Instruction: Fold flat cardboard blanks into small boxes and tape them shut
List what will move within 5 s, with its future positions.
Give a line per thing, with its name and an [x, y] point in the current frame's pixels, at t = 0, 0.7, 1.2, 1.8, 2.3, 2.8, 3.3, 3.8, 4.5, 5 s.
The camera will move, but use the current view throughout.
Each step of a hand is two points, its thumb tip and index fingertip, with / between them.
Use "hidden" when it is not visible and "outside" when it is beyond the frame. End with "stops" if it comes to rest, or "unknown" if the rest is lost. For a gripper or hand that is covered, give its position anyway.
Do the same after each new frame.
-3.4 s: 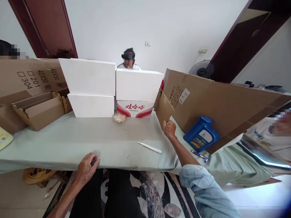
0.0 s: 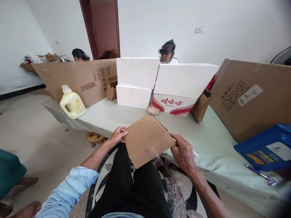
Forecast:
small brown cardboard box: [148, 140] [147, 138] [144, 138] [146, 143] [144, 140] [145, 139] [145, 138] [142, 132] [138, 137] [137, 139]
strip of clear tape: [152, 151] [145, 136] [143, 136] [149, 133] [159, 111] [158, 107] [152, 112] hidden hidden hidden
left hand: [130, 131]/[127, 129] [127, 130]/[130, 128] [129, 127]/[132, 125] [130, 169]/[134, 135] [126, 153]/[132, 139] [125, 151]/[131, 137] [124, 150]/[132, 136] [126, 146]/[129, 129] [119, 146]/[129, 131] [116, 148]/[128, 129]
right hand: [172, 143]/[165, 135] [165, 131]/[164, 135] [150, 132]/[145, 131] [148, 130]/[151, 138] [160, 109]/[160, 113] [159, 106]/[158, 108] [153, 115]/[153, 113] [155, 115]/[155, 109] [148, 147]/[144, 139] [150, 146]/[146, 136]

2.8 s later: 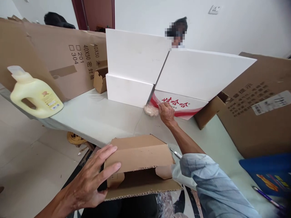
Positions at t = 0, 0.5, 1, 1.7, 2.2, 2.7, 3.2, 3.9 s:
small brown cardboard box: [140, 167] [140, 165] [137, 159] [130, 166] [129, 166] [131, 169] [137, 165] [149, 164]
strip of clear tape: [157, 107] [149, 111] hidden hidden hidden hidden hidden hidden
left hand: [109, 178]/[120, 165] [108, 177]/[120, 164] [110, 174]/[116, 153] [101, 173]/[117, 148] [96, 178]/[116, 144] [98, 189]/[115, 149] [112, 158]/[98, 133] [120, 144]/[103, 120]
right hand: [160, 105]/[157, 108] [150, 116]/[150, 112] [154, 119]/[154, 110] [147, 200]/[140, 171] [148, 186]/[143, 165] [152, 188]/[148, 165] [167, 174]/[179, 153] [179, 200]/[186, 213]

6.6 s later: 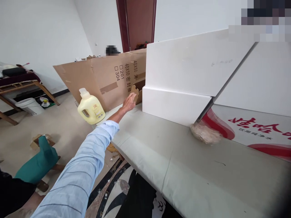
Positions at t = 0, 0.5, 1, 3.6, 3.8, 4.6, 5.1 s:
small brown cardboard box: [137, 93] [136, 94] [130, 130] outside outside outside outside
left hand: [133, 103]/[137, 96] [132, 100]/[133, 101] [114, 141]/[117, 145] outside outside [154, 194]/[158, 193] outside/[178, 204]

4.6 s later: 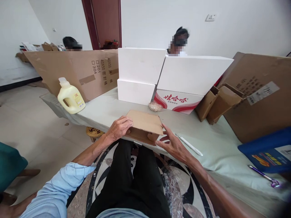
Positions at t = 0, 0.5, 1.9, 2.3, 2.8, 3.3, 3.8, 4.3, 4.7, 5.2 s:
small brown cardboard box: [145, 127] [150, 127] [146, 131] [145, 132] [143, 132] [142, 132] [136, 131] [137, 134] [137, 134] [138, 131]
strip of clear tape: [152, 143] [155, 135] [149, 125] [148, 126] [146, 126] [172, 126] [160, 106] [156, 106] [157, 106] hidden
left hand: [133, 124]/[134, 126] [132, 142]/[139, 110] [134, 135]/[138, 118] [134, 136]/[138, 118] [132, 137]/[137, 119] [126, 139]/[134, 120] [119, 139]/[127, 121] [118, 140]/[127, 122] [118, 140]/[127, 122] [120, 138]/[128, 120]
right hand: [155, 140]/[160, 123] [166, 118]/[167, 125] [152, 128]/[150, 122] [152, 124]/[148, 124] [153, 128]/[148, 129] [178, 123]/[175, 126] [163, 105]/[163, 108] [158, 105]/[158, 107] [158, 106]/[157, 105] [156, 109]/[156, 105]

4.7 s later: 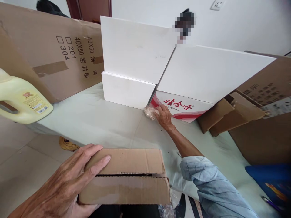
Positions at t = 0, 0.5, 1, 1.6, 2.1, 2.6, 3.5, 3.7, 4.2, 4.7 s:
small brown cardboard box: [125, 177] [127, 172] [134, 179] [138, 187] [140, 180] [142, 193] [146, 194] [137, 180] [177, 183] outside
left hand: [93, 187]/[108, 158] [95, 185]/[109, 154] [106, 191]/[100, 163] [96, 203]/[117, 177] [102, 197]/[114, 176] [96, 204]/[102, 183] [112, 167]/[99, 156] [112, 156]/[98, 145] [112, 158]/[109, 139] [117, 162]/[117, 158]
right hand: [154, 112]/[154, 109] [152, 115]/[152, 109] [172, 171]/[159, 152] [167, 165]/[163, 158] [153, 172]/[161, 148] [179, 187]/[165, 163] outside/[167, 183] outside/[165, 206] outside outside

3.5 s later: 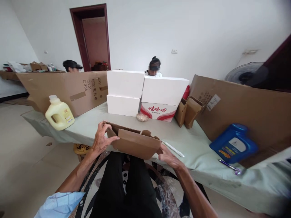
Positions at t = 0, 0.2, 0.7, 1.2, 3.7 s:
small brown cardboard box: [134, 142] [131, 142] [153, 140] [227, 125] hidden
left hand: [118, 136]/[111, 130] [117, 132]/[110, 128] [117, 135]/[115, 127] [120, 146]/[120, 146] [119, 161]/[121, 158]
right hand: [156, 155]/[145, 140] [147, 153]/[146, 154] [166, 159]/[171, 171] [222, 143]/[223, 154] [163, 146]/[162, 144]

